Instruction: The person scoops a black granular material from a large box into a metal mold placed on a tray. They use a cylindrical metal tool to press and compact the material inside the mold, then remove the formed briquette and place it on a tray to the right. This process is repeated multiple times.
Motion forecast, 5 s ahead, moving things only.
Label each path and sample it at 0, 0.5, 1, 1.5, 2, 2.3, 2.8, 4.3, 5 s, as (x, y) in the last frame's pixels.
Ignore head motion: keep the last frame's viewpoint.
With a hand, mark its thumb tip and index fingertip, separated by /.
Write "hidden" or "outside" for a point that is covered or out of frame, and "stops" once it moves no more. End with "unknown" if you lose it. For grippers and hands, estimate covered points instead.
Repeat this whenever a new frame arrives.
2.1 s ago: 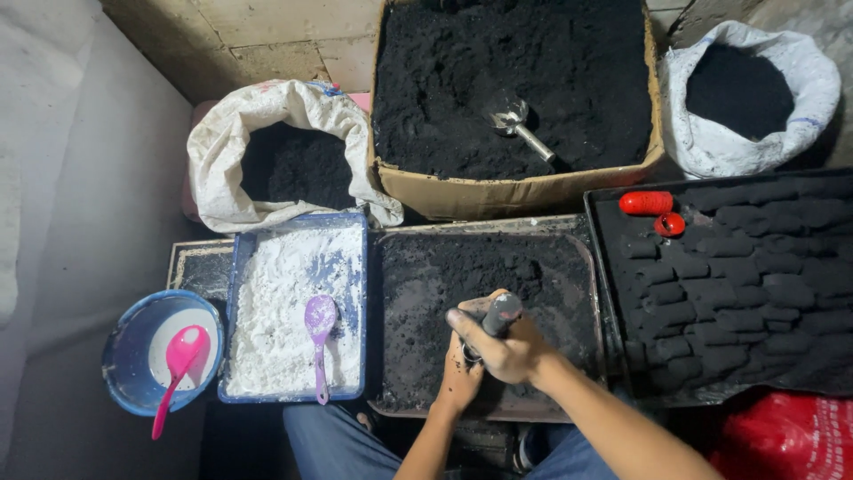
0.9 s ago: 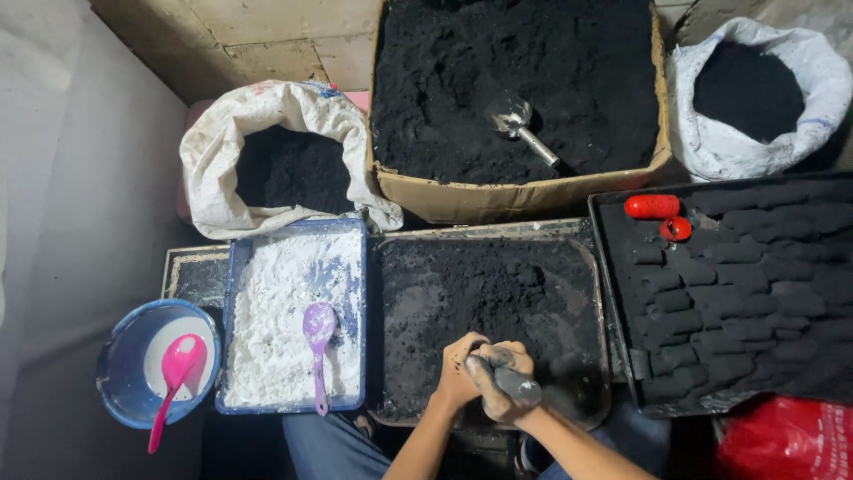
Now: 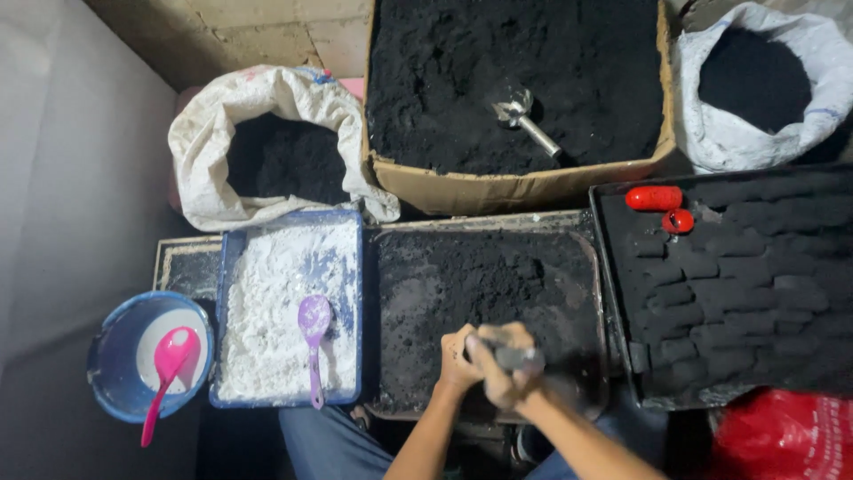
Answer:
dark cylindrical tamping rod: (509, 357) (512, 355) (487, 359) (539, 386) (564, 387) (589, 380) (570, 370) (540, 399) (508, 367)
right hand: (472, 341)/(488, 371) (466, 356)/(492, 372) (453, 336)/(464, 365) (487, 364)/(510, 396) (517, 361)/(531, 393) (554, 351)/(565, 347) (530, 343)/(540, 370) (504, 379)/(522, 407) (476, 343)/(481, 373)

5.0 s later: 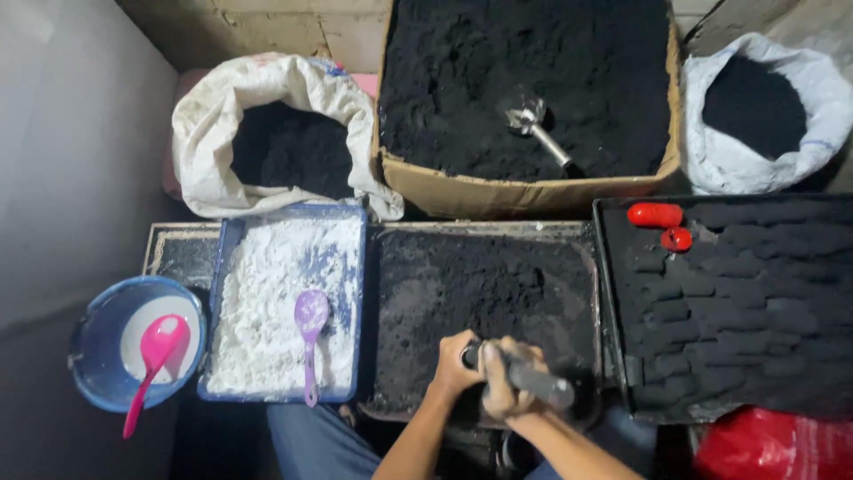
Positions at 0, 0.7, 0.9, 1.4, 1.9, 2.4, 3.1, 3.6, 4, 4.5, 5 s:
dark cylindrical tamping rod: (517, 373) (516, 386) (524, 405) (542, 395) (535, 383) (552, 372) (515, 396) (531, 408) (513, 396) (520, 388) (522, 372)
right hand: (486, 348)/(489, 378) (478, 366)/(499, 394) (490, 380)/(494, 403) (495, 363)/(517, 402) (500, 358)/(508, 391) (523, 342)/(529, 381) (476, 378)/(478, 382) (495, 379)/(507, 403) (470, 383)/(500, 397) (488, 365)/(493, 391) (484, 357)/(500, 380)

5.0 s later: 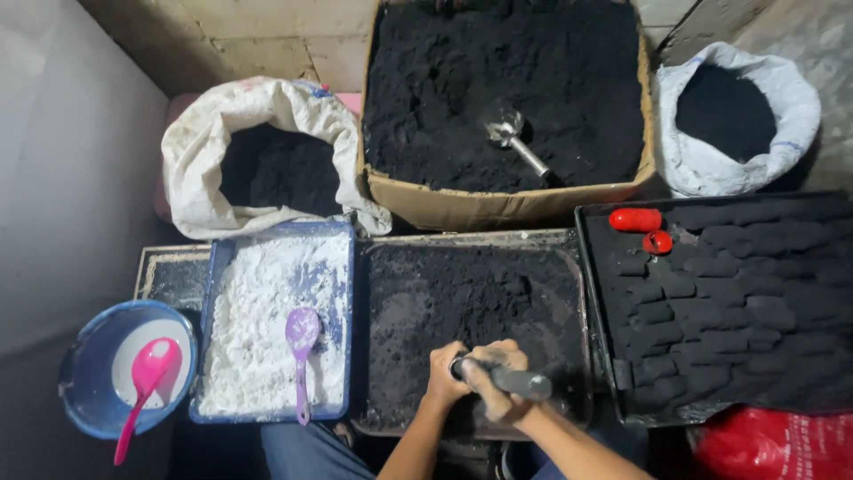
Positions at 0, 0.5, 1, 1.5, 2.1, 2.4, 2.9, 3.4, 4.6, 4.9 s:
dark cylindrical tamping rod: (504, 379) (480, 399) (485, 393) (474, 409) (509, 406) (549, 389) (547, 421) (534, 431) (517, 429) (509, 420)
silver metal tube mold: (460, 367) (462, 361) (465, 357) (463, 361) (465, 363) (467, 364) (465, 355) (457, 345) (447, 348) (443, 347)
left hand: (481, 373)/(465, 364) (478, 351)/(462, 367) (471, 352)/(468, 366) (479, 345)/(463, 358) (483, 352)/(470, 366) (484, 375)/(456, 345) (474, 348)/(480, 362) (468, 338)/(467, 338) (457, 342)/(455, 347) (453, 341)/(453, 343)
right hand: (467, 364)/(483, 387) (448, 370)/(464, 399) (451, 373)/(464, 396) (446, 376)/(456, 404) (477, 376)/(482, 400) (510, 385)/(497, 383) (570, 464)/(562, 434) (551, 456)/(542, 429) (523, 440)/(513, 415) (517, 431)/(508, 409)

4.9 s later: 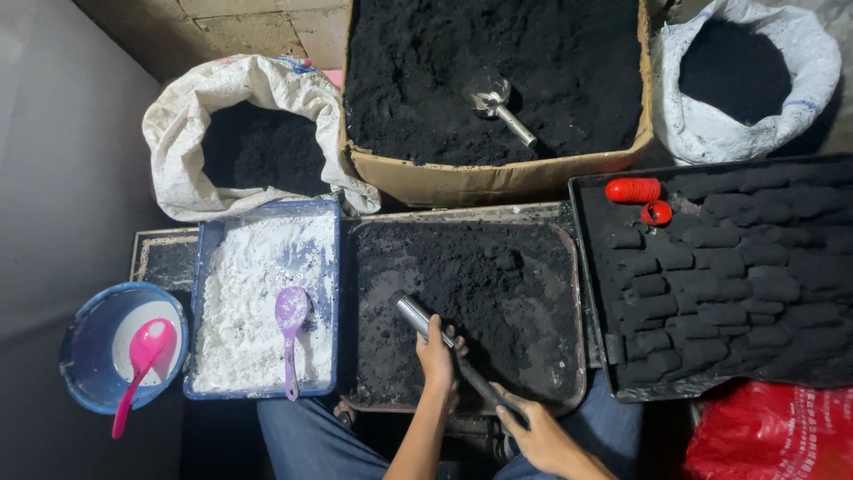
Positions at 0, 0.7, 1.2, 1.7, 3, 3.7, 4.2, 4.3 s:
dark cylindrical tamping rod: (490, 395) (484, 390) (481, 390) (478, 390) (521, 281) (478, 237) stops
silver metal tube mold: (425, 324) (427, 327) (427, 330) (427, 332) (374, 349) (382, 347) stops
left hand: (435, 318)/(436, 319) (437, 320)/(438, 326) (437, 324)/(439, 329) (439, 327)/(439, 333) (385, 352)/(387, 360) (389, 361)/(362, 351) (393, 352)/(361, 342) (393, 353)/(363, 343)
right hand: (497, 405)/(491, 383) (495, 405)/(487, 381) (489, 403)/(484, 383) (486, 402)/(482, 381) (551, 323)/(564, 305) (504, 247)/(490, 231) (390, 313)/(409, 282) (389, 313)/(409, 283)

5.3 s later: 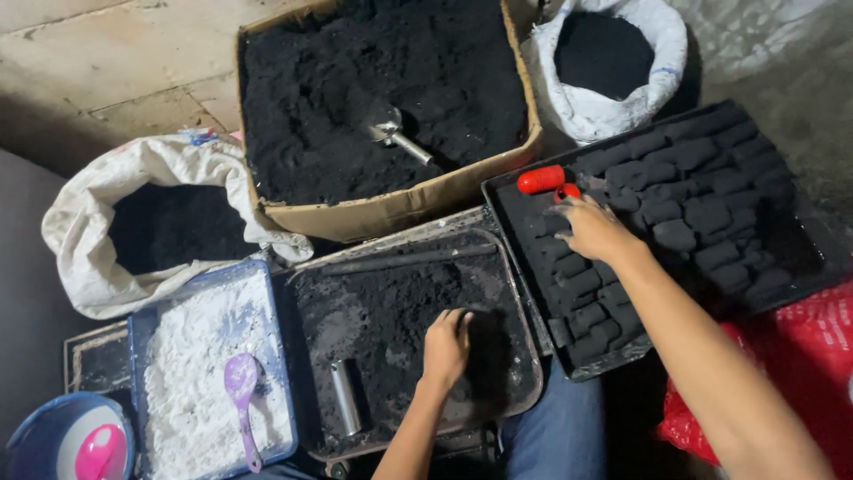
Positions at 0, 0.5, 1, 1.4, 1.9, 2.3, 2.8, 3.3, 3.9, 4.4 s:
silver metal tube mold: (345, 397) (345, 397) (345, 397) (345, 397) (345, 397) (345, 397) (345, 397) (345, 397) (345, 397) (323, 395)
left hand: (468, 313)/(469, 313) (469, 316)/(471, 315) (464, 320)/(464, 316) (405, 347)/(390, 329) (383, 325)/(361, 305) (412, 307)/(397, 290) (403, 303)/(396, 316) (367, 307)/(374, 288) (337, 352)/(327, 334) (340, 396)/(314, 388)
right hand: (556, 237)/(552, 211) (558, 237)/(555, 222) (575, 231)/(547, 220) (486, 260)/(485, 219) (408, 302)/(425, 266) (422, 313)/(414, 293) (441, 301)/(453, 292) (370, 403)/(370, 362) (403, 321)/(384, 297) (334, 369)/(324, 333)

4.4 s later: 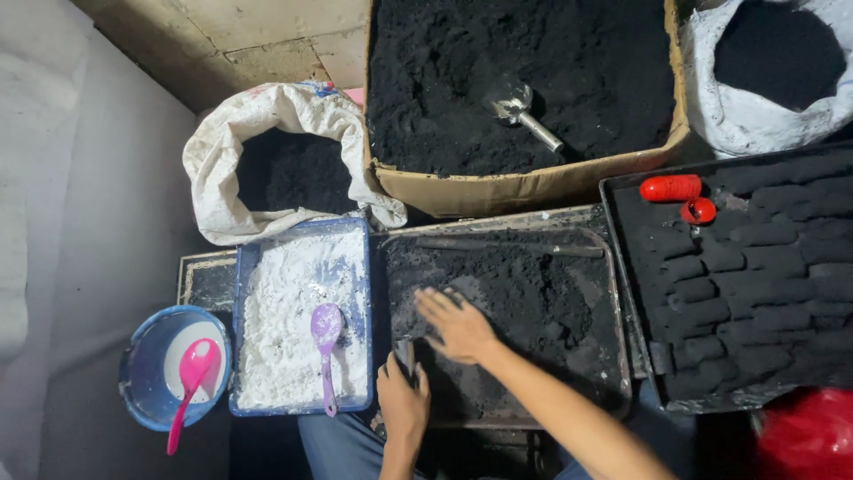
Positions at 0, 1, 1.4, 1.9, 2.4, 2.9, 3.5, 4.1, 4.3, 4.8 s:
silver metal tube mold: (405, 361) (403, 360) (447, 342) (455, 329) (443, 353) (459, 335) (464, 328) (462, 333) (462, 332) hidden
left hand: (417, 366)/(393, 352) (418, 368)/(391, 351) (464, 343)/(450, 321) (470, 341)/(462, 332) (468, 353)/(445, 338) (479, 329)/(469, 323) (480, 314)/(476, 317) (479, 320)/(475, 324) stops
right hand: (419, 339)/(413, 302) (512, 311)/(492, 295) (531, 304)/(545, 299) (511, 335)/(525, 303) (482, 342)/(529, 284) (514, 318)/(520, 288) (519, 284)/(525, 292) (514, 286)/(512, 308) (499, 285)/(497, 313) (463, 304)/(461, 325)

